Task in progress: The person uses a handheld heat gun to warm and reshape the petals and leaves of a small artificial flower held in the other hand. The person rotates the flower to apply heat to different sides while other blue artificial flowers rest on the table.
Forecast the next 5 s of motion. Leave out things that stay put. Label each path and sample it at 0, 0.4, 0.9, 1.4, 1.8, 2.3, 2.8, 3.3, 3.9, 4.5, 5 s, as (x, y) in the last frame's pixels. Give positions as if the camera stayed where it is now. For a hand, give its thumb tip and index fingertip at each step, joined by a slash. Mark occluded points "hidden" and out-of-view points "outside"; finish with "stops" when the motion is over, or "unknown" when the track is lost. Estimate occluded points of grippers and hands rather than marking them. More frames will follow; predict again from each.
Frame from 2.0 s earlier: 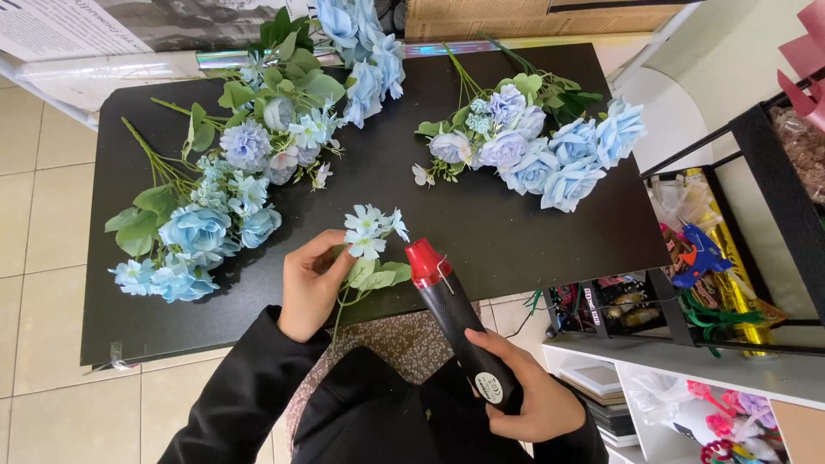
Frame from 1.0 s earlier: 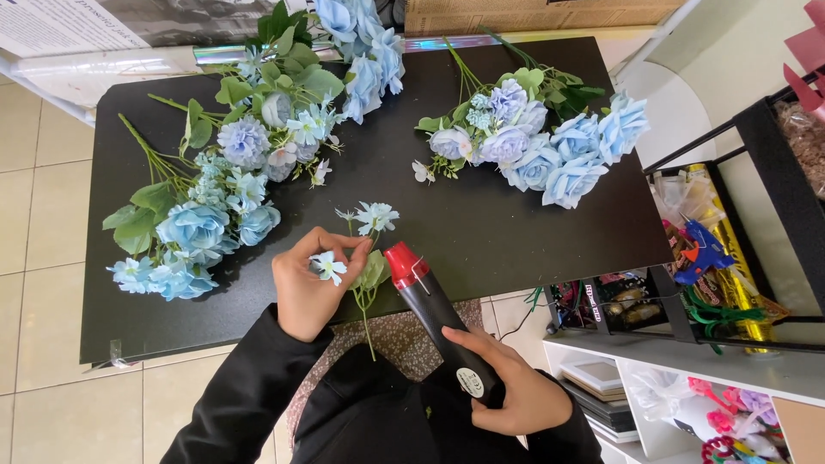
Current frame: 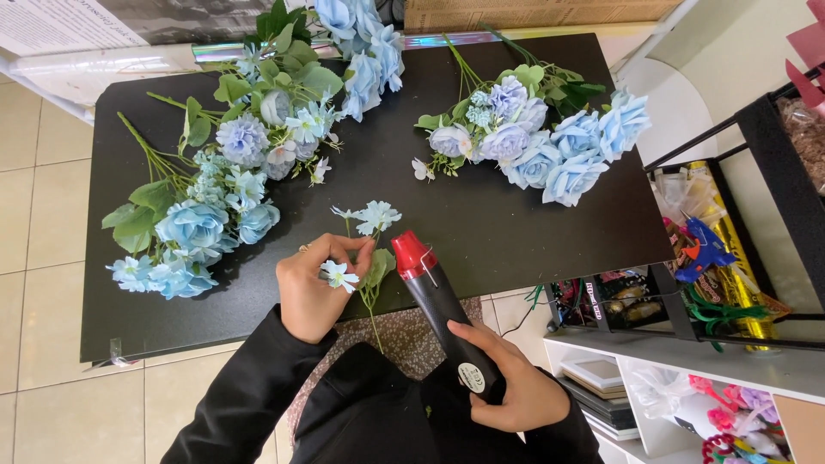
left hand: (369, 249)/(344, 273) (366, 248)/(342, 272) (366, 248)/(340, 273) (358, 243)/(335, 273) (365, 240)/(344, 284) (360, 228)/(351, 269) (363, 231)/(354, 270) (365, 232)/(360, 272) stops
right hand: (479, 395)/(452, 328) (476, 397)/(443, 329) (475, 394)/(444, 326) (477, 397)/(445, 329) (476, 400)/(443, 332) (471, 397)/(444, 329) (469, 392)/(443, 323) (460, 391)/(442, 316) (451, 393)/(433, 318) stops

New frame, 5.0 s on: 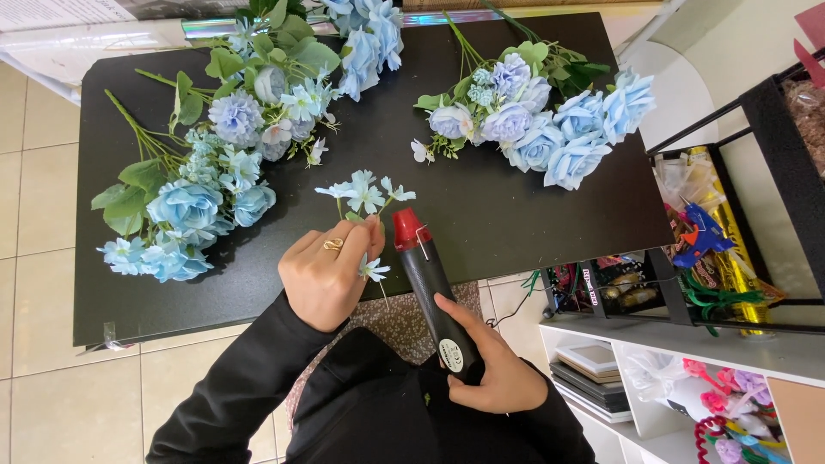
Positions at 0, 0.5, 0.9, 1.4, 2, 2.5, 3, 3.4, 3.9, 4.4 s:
black heat gun with red nozzle: (433, 294) (504, 271) (447, 309) (438, 310) (432, 311) (442, 305) stops
small light-blue artificial flower sprig: (361, 227) (355, 225) (358, 236) (368, 242) (368, 240) (368, 243) (372, 248) (373, 245) (374, 248) (377, 251)
left hand: (369, 217)/(358, 262) (339, 214)/(339, 204) (350, 217)/(356, 202) (366, 226)/(372, 212) (374, 233)/(366, 230) (371, 234)/(363, 232) (380, 239)/(374, 237) (383, 237)/(374, 239) (384, 240)/(380, 236) (389, 245)/(386, 238)
right hand: (451, 376)/(437, 300) (476, 349)/(510, 281) (464, 383)/(451, 336) (463, 379)/(441, 334) (455, 378)/(435, 338) (455, 373)/(443, 330) stops

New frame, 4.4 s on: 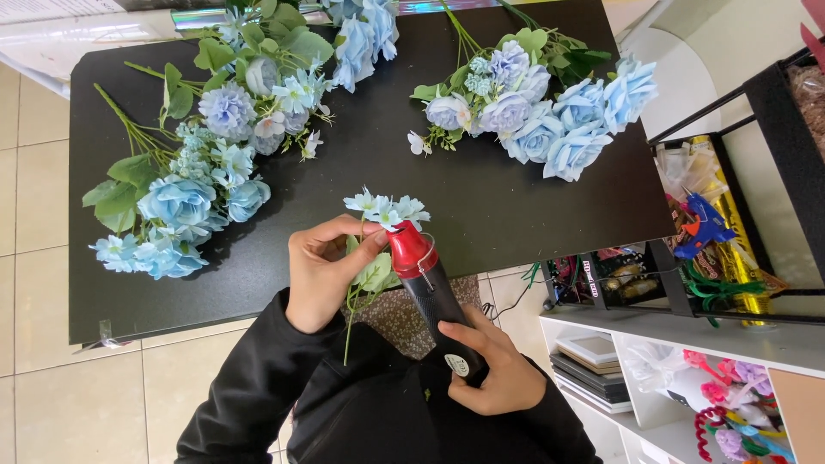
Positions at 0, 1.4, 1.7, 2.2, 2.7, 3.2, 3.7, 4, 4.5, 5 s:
black heat gun with red nozzle: (437, 302) (442, 301) (457, 294) (436, 303) (460, 296) (441, 303) (438, 303) (434, 305) (470, 301) (452, 309)
small light-blue artificial flower sprig: (373, 245) (373, 244) (375, 245) (360, 235) (358, 233) (366, 243) (369, 245) (366, 246) (369, 231) (369, 234)
left hand: (384, 238)/(381, 232) (385, 235)/(380, 231) (384, 236)/(376, 228) (376, 231)/(365, 228) (372, 230)/(363, 230) (373, 236)/(369, 237) (373, 239)/(373, 239) (368, 239)/(376, 234) (365, 231)/(368, 237) (368, 243)/(368, 236)
right hand: (455, 369)/(439, 329) (460, 369)/(444, 330) (462, 358)/(460, 324) (455, 368)/(440, 331) (450, 360)/(463, 332) (457, 364)/(442, 333) (457, 363)/(442, 333) (456, 366)/(437, 335) (470, 366)/(477, 335) (462, 367)/(457, 341)

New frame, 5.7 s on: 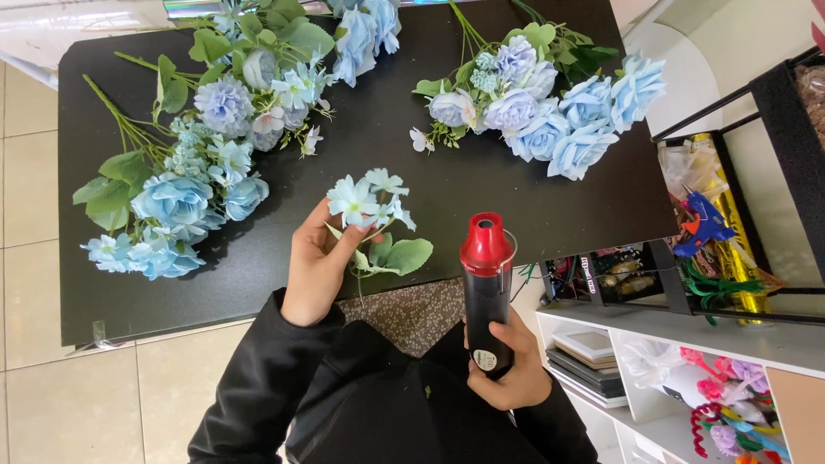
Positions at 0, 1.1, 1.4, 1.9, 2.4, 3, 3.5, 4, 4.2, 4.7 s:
black heat gun with red nozzle: (487, 294) (471, 295) (457, 300) (438, 300) (479, 278) (541, 287) (551, 279) (490, 282) (450, 292) (432, 301)
small light-blue artificial flower sprig: (371, 231) (360, 222) (365, 224) (356, 223) (352, 204) (353, 209) (359, 204) (359, 218) (355, 218) (353, 225)
left hand: (363, 224)/(366, 197) (367, 234)/(351, 210) (363, 226)/(354, 218) (355, 227)/(353, 199) (351, 210)/(333, 196) (355, 215)/(339, 208) (340, 211)/(353, 200) (360, 221)/(341, 210) (363, 219)/(344, 208) (353, 222)/(349, 226)
right hand: (475, 356)/(492, 328) (467, 356)/(472, 326) (461, 359)/(460, 329) (453, 361)/(443, 327) (470, 347)/(478, 303) (488, 349)/(543, 327) (494, 339)/(553, 315) (475, 345)/(493, 308) (463, 357)/(450, 313) (457, 367)/(435, 323)

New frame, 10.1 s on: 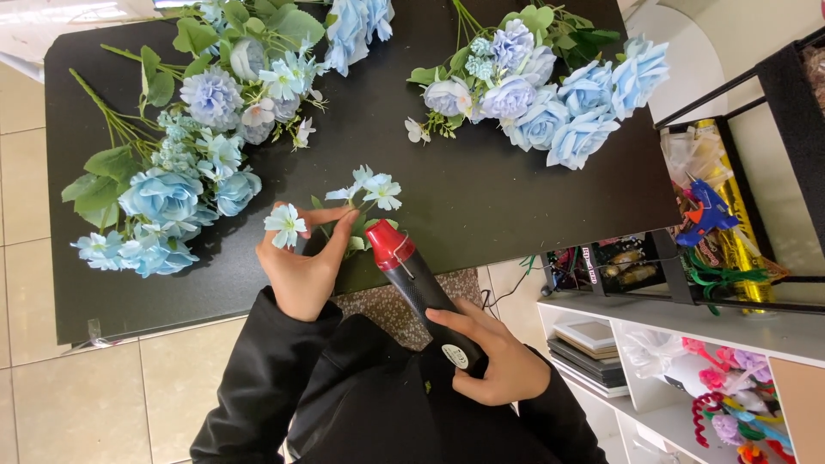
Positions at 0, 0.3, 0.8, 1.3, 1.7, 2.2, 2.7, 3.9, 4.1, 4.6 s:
black heat gun with red nozzle: (421, 294) (436, 295) (427, 298) (424, 295) (423, 295) (424, 301) (444, 292) (441, 298) (435, 298) (432, 297)
small light-blue artificial flower sprig: (342, 217) (341, 218) (342, 222) (345, 227) stops
left hand: (346, 213)/(338, 223) (349, 214)/(304, 245) (341, 220)/(307, 242) (358, 225)/(307, 241) (353, 225)/(344, 244) (350, 224)/(347, 233) (348, 224)/(342, 239) (353, 228)/(351, 232) (353, 226)/(348, 234) (349, 225)/(342, 240)
right hand: (462, 368)/(430, 315) (468, 369)/(442, 318) (467, 368)/(432, 317) (464, 364)/(427, 311) (465, 366)/(427, 310) (468, 374)/(425, 313) (478, 366)/(447, 308) (488, 374)/(452, 316) (482, 373)/(443, 317) (478, 373)/(436, 313)

